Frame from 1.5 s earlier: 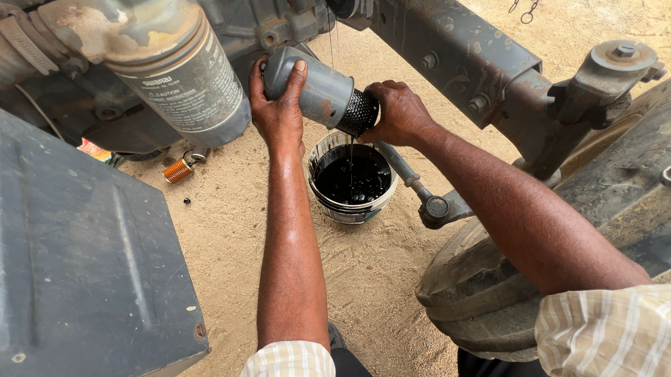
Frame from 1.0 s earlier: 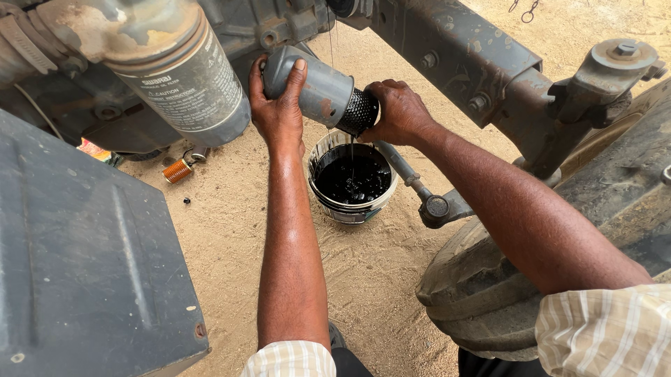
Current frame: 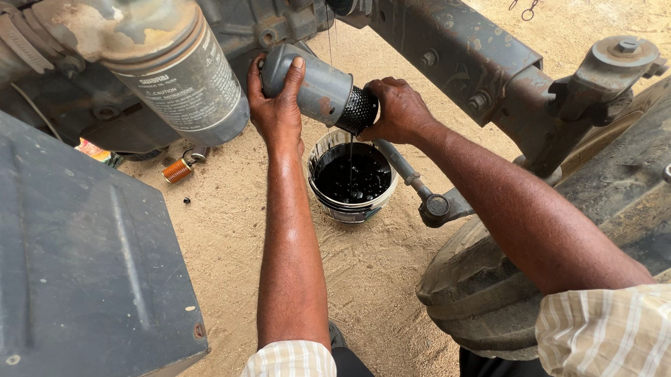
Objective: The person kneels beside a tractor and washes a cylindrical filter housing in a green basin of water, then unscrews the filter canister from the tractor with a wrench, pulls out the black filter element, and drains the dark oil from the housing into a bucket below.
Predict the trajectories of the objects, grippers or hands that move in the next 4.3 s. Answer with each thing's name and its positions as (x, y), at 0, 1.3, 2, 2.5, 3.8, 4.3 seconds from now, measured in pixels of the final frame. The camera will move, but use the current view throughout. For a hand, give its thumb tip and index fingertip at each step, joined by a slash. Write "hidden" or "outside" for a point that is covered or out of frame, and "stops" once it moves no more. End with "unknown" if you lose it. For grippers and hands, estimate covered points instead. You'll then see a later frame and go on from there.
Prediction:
gray cylindrical filter housing: (309, 85) (312, 86) (311, 87) (309, 89) (299, 121) (292, 130)
black perforated filter element: (354, 109) (357, 110) (357, 110) (356, 110) (342, 115) (339, 120)
left hand: (301, 66)/(261, 56) (304, 68)/(266, 57) (304, 69)/(266, 59) (299, 70)/(263, 60) (271, 110)/(269, 123) (260, 124)/(267, 138)
right hand: (364, 141)/(366, 98) (366, 142)/(369, 98) (366, 141)/(370, 98) (367, 141)/(369, 98) (364, 138)/(354, 90) (370, 134)/(349, 88)

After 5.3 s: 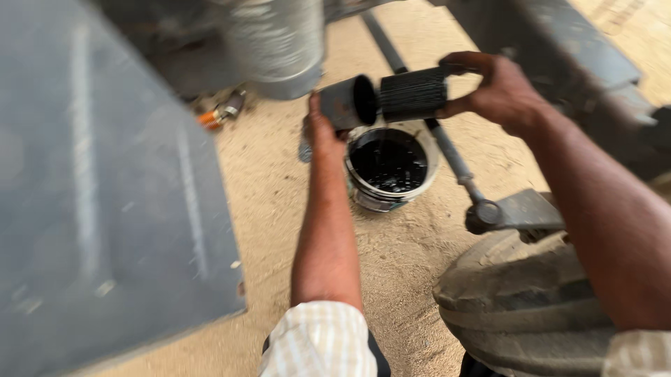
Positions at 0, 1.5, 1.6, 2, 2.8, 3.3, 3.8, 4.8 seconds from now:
gray cylindrical filter housing: (347, 103) (359, 102) (359, 104) (359, 104) (360, 107) stops
black perforated filter element: (414, 94) (418, 85) (421, 81) (419, 83) (416, 86) (414, 87) (419, 79) (420, 78)
left hand: (311, 87)/(322, 97) (320, 103)/(334, 116) (320, 104)/(335, 117) (320, 102)/(333, 117) (321, 99)/(332, 119) (322, 98)/(332, 119) (321, 101)/(332, 118) (320, 104)/(331, 122)
right hand: (440, 119)/(444, 62) (446, 106)/(444, 52) (448, 102)/(444, 49) (448, 102)/(444, 49) (443, 107)/(440, 53) (441, 110)/(439, 55) (446, 100)/(444, 50) (445, 101)/(444, 50)

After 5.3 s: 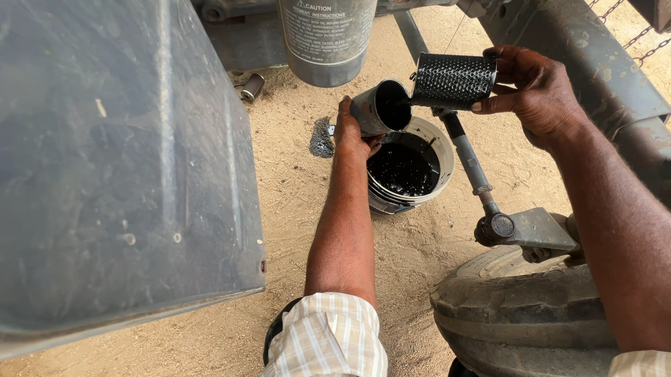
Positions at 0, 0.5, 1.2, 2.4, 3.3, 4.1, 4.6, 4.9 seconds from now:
gray cylindrical filter housing: (380, 109) (378, 105) (376, 91) (382, 105) (389, 109) (391, 105) (398, 102) (402, 99)
black perforated filter element: (454, 82) (454, 86) (453, 91) (446, 98) (437, 96) (450, 82) (465, 75) (472, 72)
left hand: (344, 97)/(351, 116) (342, 92)/(346, 114) (333, 76)/(338, 99) (354, 83)/(356, 97) (360, 95)/(366, 114) (360, 94)/(369, 112) (362, 87)/(371, 113) (363, 87)/(371, 111)
right hand: (479, 107)/(485, 55) (478, 110)/(481, 60) (481, 113)/(481, 66) (474, 118)/(476, 68) (453, 121)/(457, 63) (479, 93)/(490, 44) (497, 76)/(507, 35) (508, 69)/(513, 32)

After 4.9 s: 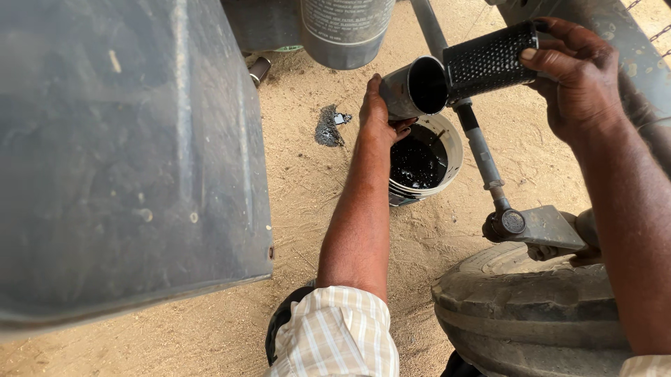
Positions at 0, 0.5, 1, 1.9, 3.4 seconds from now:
gray cylindrical filter housing: (413, 89) (414, 83) (419, 80) (417, 80) (401, 75)
black perforated filter element: (491, 62) (499, 58) (501, 61) (464, 69) (470, 85)
left hand: (375, 74)/(381, 100) (374, 68)/(377, 94) (380, 63)/(387, 87) (380, 58)/(381, 78) (389, 49)/(359, 57)
right hand: (530, 60)/(538, 21) (545, 49)/(539, 26) (549, 51)/(541, 27) (473, 88)/(504, 25) (483, 111)/(500, 53)

